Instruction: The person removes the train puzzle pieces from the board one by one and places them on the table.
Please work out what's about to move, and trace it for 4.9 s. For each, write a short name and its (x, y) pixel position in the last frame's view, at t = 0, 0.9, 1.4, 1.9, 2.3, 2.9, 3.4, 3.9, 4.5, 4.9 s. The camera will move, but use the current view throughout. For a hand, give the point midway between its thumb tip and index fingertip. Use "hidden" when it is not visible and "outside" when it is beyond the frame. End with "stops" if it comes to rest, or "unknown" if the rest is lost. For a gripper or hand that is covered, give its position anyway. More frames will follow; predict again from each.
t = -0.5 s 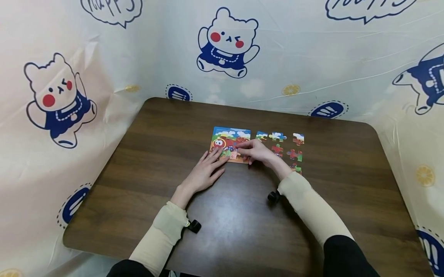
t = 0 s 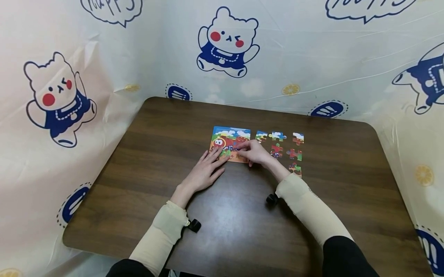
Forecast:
green and orange puzzle edge piece: (230, 155) (230, 156) (231, 156) (235, 156) (250, 159) (272, 168) (276, 170) stops
right hand: (229, 150) (230, 153) (229, 153) (234, 151) (251, 156) (273, 165) (276, 168) stops

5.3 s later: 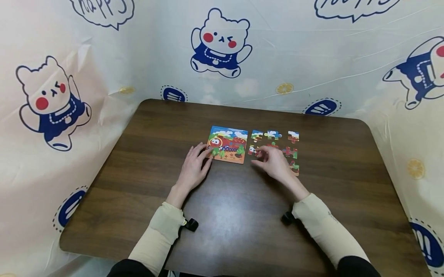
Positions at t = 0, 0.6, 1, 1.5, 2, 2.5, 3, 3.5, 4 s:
puzzle corner piece with cactus: (215, 154) (215, 154) (212, 154) (213, 154) (214, 154) (213, 154) (214, 153) (219, 152) (233, 158)
right hand: (248, 156) (218, 151) (213, 154) (212, 152) (213, 150) (211, 148) (211, 148) (217, 147) (231, 154)

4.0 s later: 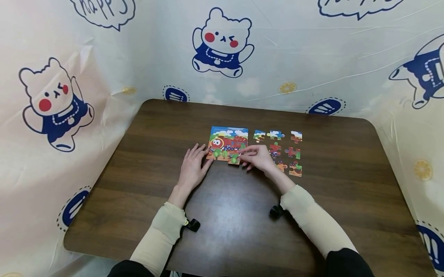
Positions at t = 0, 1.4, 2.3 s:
puzzle corner piece with cactus: (234, 158) (258, 170) (258, 170)
right hand: (233, 154) (256, 169) (262, 166)

